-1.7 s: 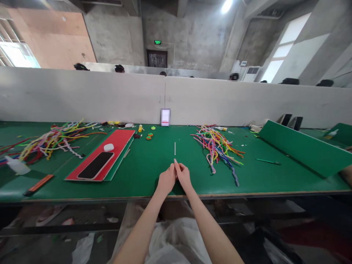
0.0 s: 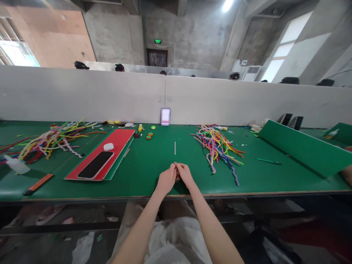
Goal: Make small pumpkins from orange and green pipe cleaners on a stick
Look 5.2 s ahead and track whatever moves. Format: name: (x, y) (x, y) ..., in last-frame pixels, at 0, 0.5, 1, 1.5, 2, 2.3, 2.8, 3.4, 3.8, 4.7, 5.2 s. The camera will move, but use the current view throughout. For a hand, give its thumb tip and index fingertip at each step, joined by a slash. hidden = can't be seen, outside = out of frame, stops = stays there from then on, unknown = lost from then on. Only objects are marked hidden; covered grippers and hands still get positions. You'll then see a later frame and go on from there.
left hand: (175, 170)/(175, 169) (176, 169)/(176, 171) (176, 170)/(176, 173) (174, 165)/(174, 171) (165, 161)/(168, 165) (175, 167)/(175, 161) (177, 171)/(176, 163) (179, 174)/(178, 166) stops

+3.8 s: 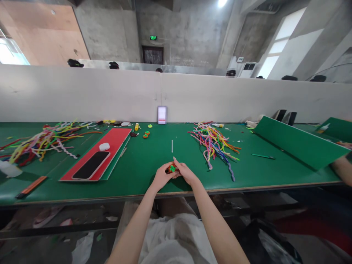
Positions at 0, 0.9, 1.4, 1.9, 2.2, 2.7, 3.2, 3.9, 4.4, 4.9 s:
right hand: (174, 160)/(170, 169) (173, 162)/(171, 170) (172, 162)/(169, 169) (173, 161)/(171, 168) (175, 158)/(174, 164) (176, 159)/(173, 163) (176, 159)/(172, 164) (175, 162)/(174, 160) (175, 160)/(173, 161) (173, 165)/(170, 162)

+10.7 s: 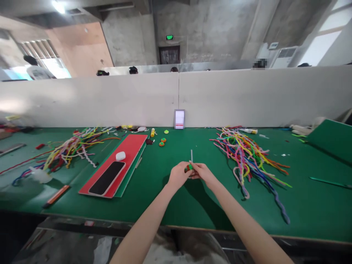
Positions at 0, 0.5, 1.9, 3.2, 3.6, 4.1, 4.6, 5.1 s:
orange and green pipe cleaner pumpkin: (190, 167) (190, 160) (194, 159) hidden hidden (192, 163) stops
left hand: (191, 171)/(192, 166) (193, 165)/(194, 157) (190, 156)/(190, 153) (191, 159)/(194, 159) (191, 159)/(194, 160) (190, 158)/(193, 158) stops
right hand: (189, 162)/(188, 169) (193, 155)/(190, 160) (196, 156)/(194, 163) (194, 162)/(191, 168) (194, 161)/(191, 168) (195, 159)/(193, 166) (196, 158)/(196, 162) (192, 161)/(193, 167)

